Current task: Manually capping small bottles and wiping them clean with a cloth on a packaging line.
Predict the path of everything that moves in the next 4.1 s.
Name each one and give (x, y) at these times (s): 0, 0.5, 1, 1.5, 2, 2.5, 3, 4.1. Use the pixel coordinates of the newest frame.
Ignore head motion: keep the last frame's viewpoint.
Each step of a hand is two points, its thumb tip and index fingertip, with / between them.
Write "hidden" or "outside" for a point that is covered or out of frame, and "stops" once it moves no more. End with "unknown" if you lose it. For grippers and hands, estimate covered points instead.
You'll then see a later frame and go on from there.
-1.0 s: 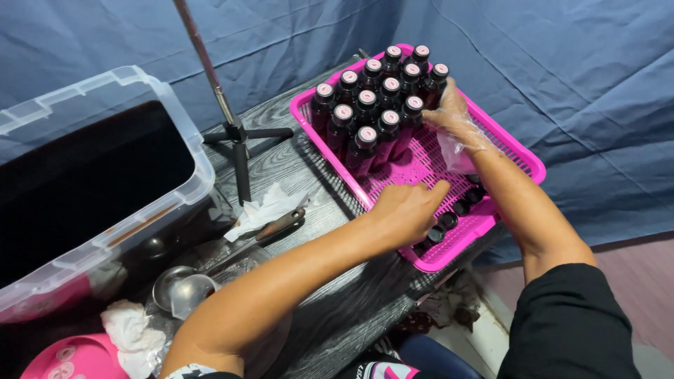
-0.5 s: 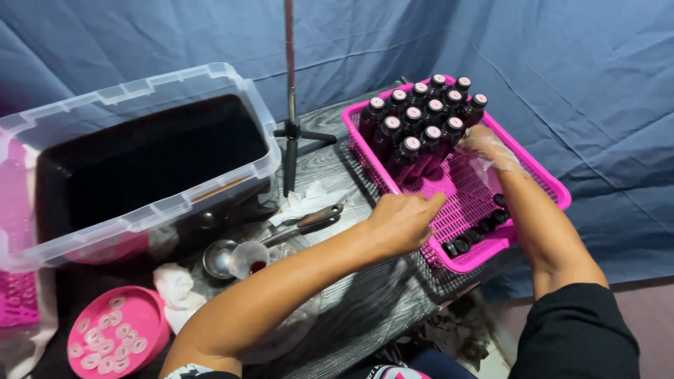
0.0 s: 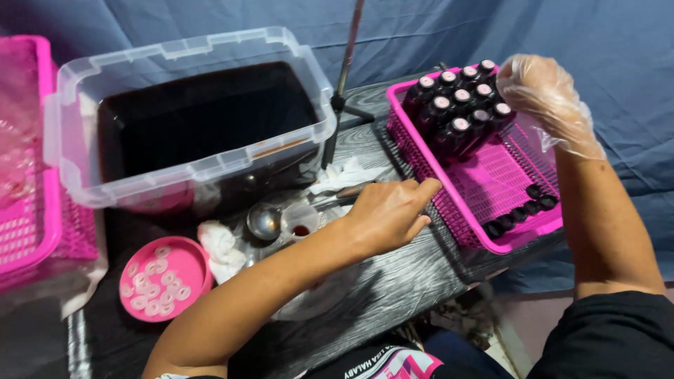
empty clear plastic bottle: hidden hidden hidden hidden outside (55, 219) (147, 234) (221, 250)
left hand: (429, 222)/(430, 189) (292, 238)/(284, 206) outside outside outside outside (156, 254)/(91, 209) (245, 264)/(207, 222)
right hand: (511, 92)/(495, 91) (242, 183)/(239, 166) outside outside outside (118, 308)/(85, 312) (207, 333)/(202, 312) (283, 200)/(289, 192)

